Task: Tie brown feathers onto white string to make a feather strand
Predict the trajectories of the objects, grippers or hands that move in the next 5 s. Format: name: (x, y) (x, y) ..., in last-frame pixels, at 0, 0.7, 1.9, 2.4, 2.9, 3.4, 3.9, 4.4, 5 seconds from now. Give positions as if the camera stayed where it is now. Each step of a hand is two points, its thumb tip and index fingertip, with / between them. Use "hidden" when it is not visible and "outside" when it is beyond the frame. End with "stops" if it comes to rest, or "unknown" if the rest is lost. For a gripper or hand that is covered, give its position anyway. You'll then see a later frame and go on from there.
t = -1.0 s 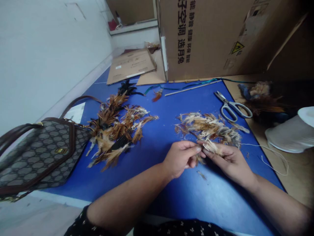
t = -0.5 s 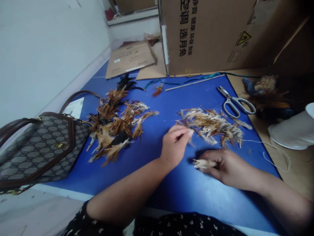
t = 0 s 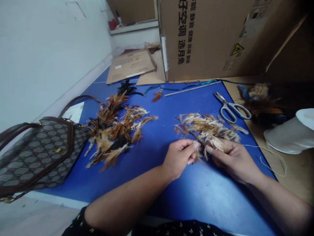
handful of loose tan feathers: (214, 144) (210, 145) (208, 147) (208, 144) (209, 149) (209, 144) (211, 143) (210, 144) (209, 145)
right hand: (207, 148)/(213, 155) (202, 151)/(205, 151) (201, 149)/(201, 159) (206, 147)/(207, 157) (200, 153)/(202, 159) (205, 146)/(207, 156) (207, 144)/(210, 150) (203, 146)/(207, 153) (200, 147)/(204, 154)

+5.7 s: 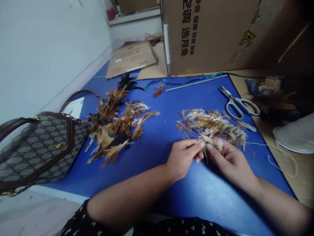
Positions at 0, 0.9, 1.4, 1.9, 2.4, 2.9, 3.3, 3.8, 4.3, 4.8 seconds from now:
small brown and cream feather bundle: (203, 146) (200, 143) (200, 142) (198, 141) (200, 141) (201, 143) (201, 141) (201, 140) (201, 142) (196, 140)
handful of loose tan feathers: (215, 144) (221, 140) (216, 142) (217, 142) (216, 143) (221, 146) (221, 146) (224, 145) (220, 148) (226, 147)
left hand: (206, 142)/(203, 153) (201, 136)/(201, 141) (203, 137)/(202, 146) (200, 137)/(199, 140) (203, 137)/(201, 143) (203, 141)/(203, 141) (203, 138)/(201, 140) (202, 136)/(199, 144) (204, 138)/(201, 147) (199, 135)/(195, 143)
right hand: (206, 145)/(207, 155) (215, 141)/(213, 152) (208, 145)/(207, 151) (210, 144)/(214, 157) (210, 145)/(210, 155) (208, 144)/(212, 158) (211, 143)/(213, 156) (213, 142)/(214, 155) (206, 144)/(206, 150) (213, 142)/(215, 155)

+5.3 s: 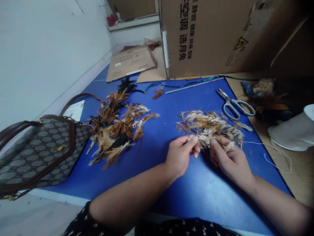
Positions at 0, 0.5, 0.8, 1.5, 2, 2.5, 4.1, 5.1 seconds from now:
small brown and cream feather bundle: (198, 140) (201, 142) (197, 138) (193, 137) (201, 143) (200, 144) (205, 147) (203, 144)
handful of loose tan feathers: (225, 146) (223, 147) (227, 148) (243, 147) (225, 147) (236, 147) (229, 150) (223, 151)
left hand: (200, 137)/(197, 146) (201, 137)/(201, 138) (196, 133)/(197, 138) (192, 132)/(192, 138) (198, 137)/(199, 145) (198, 136)/(198, 146) (209, 144)/(206, 156) (203, 138)/(201, 151)
right hand: (211, 140)/(214, 153) (207, 143)/(209, 155) (210, 141)/(212, 152) (227, 136)/(226, 140) (209, 141)/(211, 150) (218, 137)/(219, 144) (211, 140)/(212, 145) (206, 142)/(209, 151)

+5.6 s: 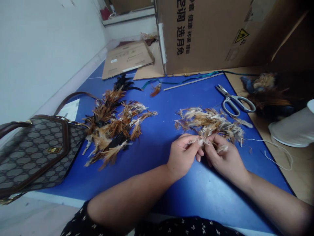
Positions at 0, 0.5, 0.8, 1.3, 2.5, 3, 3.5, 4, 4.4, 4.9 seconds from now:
small brown and cream feather bundle: (202, 142) (197, 139) (187, 131) (203, 146) (190, 134) (200, 146) (204, 146) (203, 145) stops
handful of loose tan feathers: (222, 149) (224, 150) (236, 146) (229, 147) (230, 145) (232, 143) (227, 145) stops
left hand: (205, 139)/(204, 147) (194, 133)/(195, 144) (185, 125)/(186, 136) (202, 137)/(201, 146) (187, 126)/(187, 139) (200, 136)/(199, 145) (208, 142)/(204, 147) (207, 142)/(202, 146) (203, 137)/(199, 144) (204, 139)/(199, 144)
right hand: (203, 139)/(207, 149) (206, 139)/(208, 148) (216, 134)/(216, 142) (209, 140)/(205, 141) (209, 138)/(211, 143) (214, 136)/(212, 142) (208, 139)/(209, 146) (205, 141)/(205, 146) (207, 139)/(204, 147) (209, 147)/(208, 157)

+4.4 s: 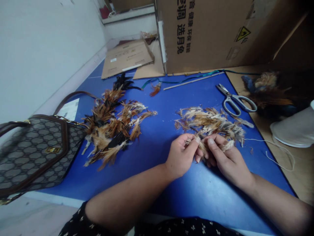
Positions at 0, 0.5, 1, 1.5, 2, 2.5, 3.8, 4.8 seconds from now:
left hand: (203, 137)/(199, 145) (204, 139)/(199, 144) (212, 147)/(207, 149) (208, 142)/(203, 145) (203, 140)/(201, 141) (204, 140)/(201, 142) (209, 146)/(211, 137) (207, 141)/(206, 148)
right hand: (207, 139)/(205, 147) (210, 147)/(209, 157) (205, 151)/(209, 163) (206, 150)/(207, 160) (207, 144)/(204, 146) (201, 147)/(202, 151) (202, 147)/(200, 153) (201, 148)/(200, 158)

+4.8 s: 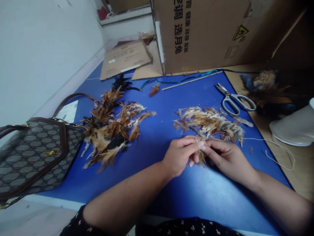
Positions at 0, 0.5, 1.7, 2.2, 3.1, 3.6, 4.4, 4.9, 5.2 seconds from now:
small brown and cream feather bundle: (201, 149) (197, 145) (202, 150) (201, 151) (203, 159) (195, 147) (203, 153) (204, 160) (204, 161)
left hand: (206, 142)/(205, 148) (198, 136)/(199, 144) (205, 141)/(202, 152) (205, 142)/(203, 151) (211, 149)/(202, 161) (196, 134)/(198, 143) (207, 143)/(203, 154) (208, 149)/(204, 158) (209, 149)/(206, 158)
right hand: (200, 149)/(199, 158) (206, 143)/(203, 143) (206, 147)/(200, 137) (205, 145)/(200, 136) (210, 139)/(210, 141) (218, 135)/(217, 136) (205, 145)/(201, 136) (207, 151)/(198, 145) (207, 151)/(197, 141)

